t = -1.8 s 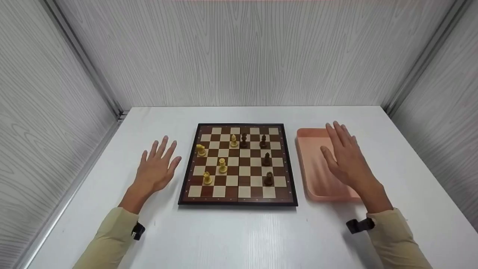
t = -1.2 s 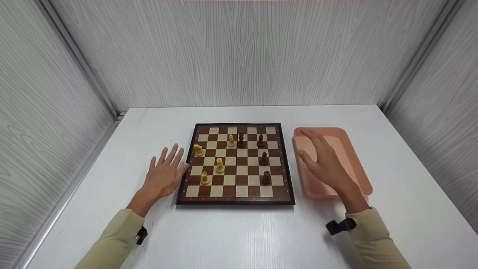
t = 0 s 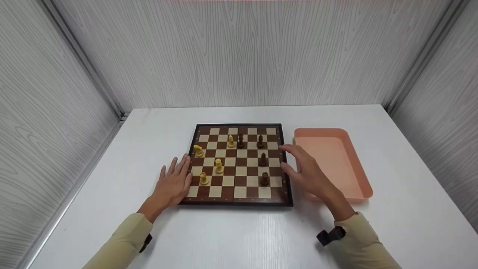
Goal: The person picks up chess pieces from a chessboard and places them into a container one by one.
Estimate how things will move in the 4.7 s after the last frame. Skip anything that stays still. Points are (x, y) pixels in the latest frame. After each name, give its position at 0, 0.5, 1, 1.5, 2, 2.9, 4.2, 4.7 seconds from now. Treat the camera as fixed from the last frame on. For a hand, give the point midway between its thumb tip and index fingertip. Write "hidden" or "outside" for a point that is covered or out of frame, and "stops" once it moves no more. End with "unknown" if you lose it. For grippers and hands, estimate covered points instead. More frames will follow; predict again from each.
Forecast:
dark brown chess piece: (264, 179) (264, 179) (264, 179) (265, 180) (265, 179) (265, 179) (293, 153) (306, 147)
right hand: (276, 152) (267, 163) (261, 170) (261, 173) (260, 174) (261, 173) (291, 148) (305, 142)

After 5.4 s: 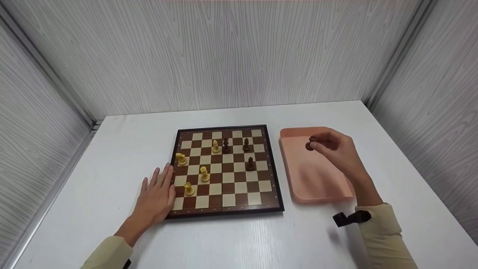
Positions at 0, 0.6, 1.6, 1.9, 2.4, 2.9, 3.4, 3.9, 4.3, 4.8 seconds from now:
dark brown chess piece: (311, 144) (318, 146) (337, 174) stops
right hand: (308, 139) (315, 140) (310, 142) (306, 141) (294, 143) (279, 145) (265, 149) (253, 151) (248, 152) (246, 156)

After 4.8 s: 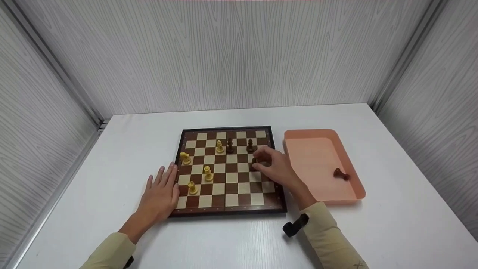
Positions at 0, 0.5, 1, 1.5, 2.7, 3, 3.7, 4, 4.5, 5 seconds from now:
dark brown chess piece: (255, 164) (254, 166) (254, 165) (253, 166) (285, 157) (292, 157) (304, 163) (300, 170) (294, 146) (294, 146)
right hand: (250, 157) (249, 157) (250, 157) (250, 155) (284, 147) (293, 148) (305, 151) (308, 151) (302, 150) (288, 149)

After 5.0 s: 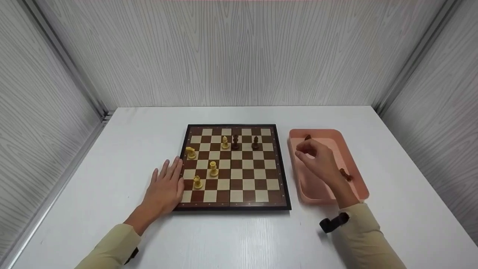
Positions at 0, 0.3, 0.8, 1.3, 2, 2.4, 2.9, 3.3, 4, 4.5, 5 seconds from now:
dark brown chess piece: (255, 143) (255, 143) (255, 143) (255, 143) (255, 143) (256, 144) (256, 144) (256, 144) (258, 144) (264, 141) (272, 142)
right hand: (294, 147) (282, 145) (266, 138) (260, 135) (254, 134) (253, 135) (252, 136) (253, 135) (255, 133) (261, 133) (269, 133)

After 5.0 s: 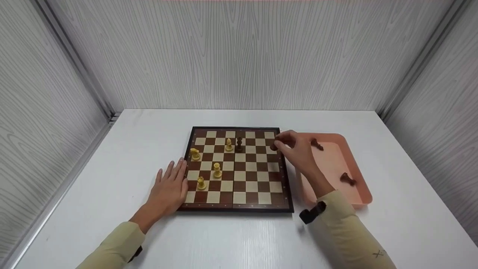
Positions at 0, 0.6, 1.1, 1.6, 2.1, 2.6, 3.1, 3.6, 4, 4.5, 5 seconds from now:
dark brown chess piece: (276, 145) (290, 144) (303, 145) (309, 148) (317, 152) (322, 151) stops
right hand: (273, 136) (289, 137) (301, 138) (305, 140) (312, 144) (314, 145) (308, 145) (292, 142) (275, 139) (258, 135) (249, 133)

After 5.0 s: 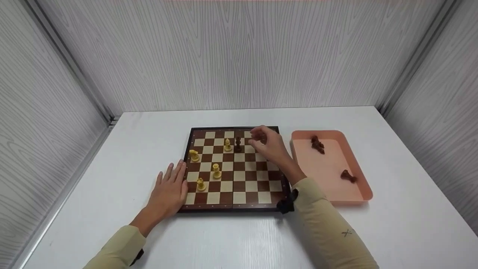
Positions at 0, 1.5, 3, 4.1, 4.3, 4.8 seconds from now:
tall dark brown chess piece: (238, 145) (239, 146) (239, 146) (248, 144) (251, 144) (264, 143)
right hand: (247, 133) (233, 136) (236, 133) (243, 135) (247, 135) (262, 133)

